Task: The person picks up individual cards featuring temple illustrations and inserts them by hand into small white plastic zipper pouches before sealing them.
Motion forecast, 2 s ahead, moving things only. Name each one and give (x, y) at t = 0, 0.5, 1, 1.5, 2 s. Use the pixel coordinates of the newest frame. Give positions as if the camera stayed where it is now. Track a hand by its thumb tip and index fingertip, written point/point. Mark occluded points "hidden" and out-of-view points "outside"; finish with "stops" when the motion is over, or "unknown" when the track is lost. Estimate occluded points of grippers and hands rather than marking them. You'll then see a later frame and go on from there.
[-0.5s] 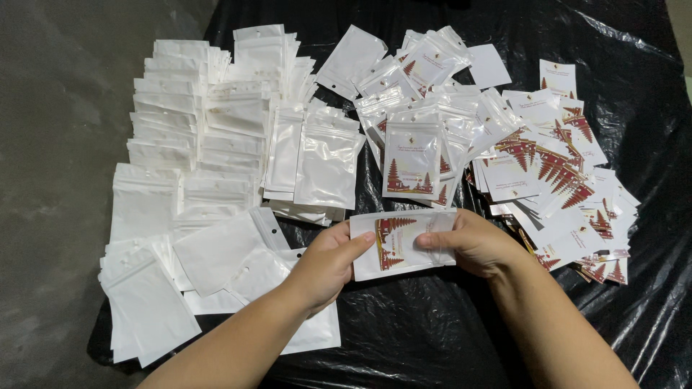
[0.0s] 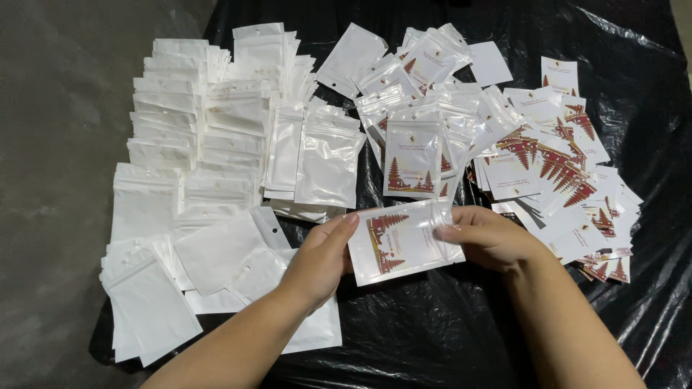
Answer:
left hand: (357, 215)/(382, 217) (356, 216)/(382, 220) (349, 217)/(378, 207) (346, 214)/(382, 210) (354, 214)/(377, 234)
right hand: (430, 242)/(412, 235) (421, 253)/(409, 239) (412, 250)/(403, 237) (412, 246)/(405, 238) (415, 243)/(412, 242)

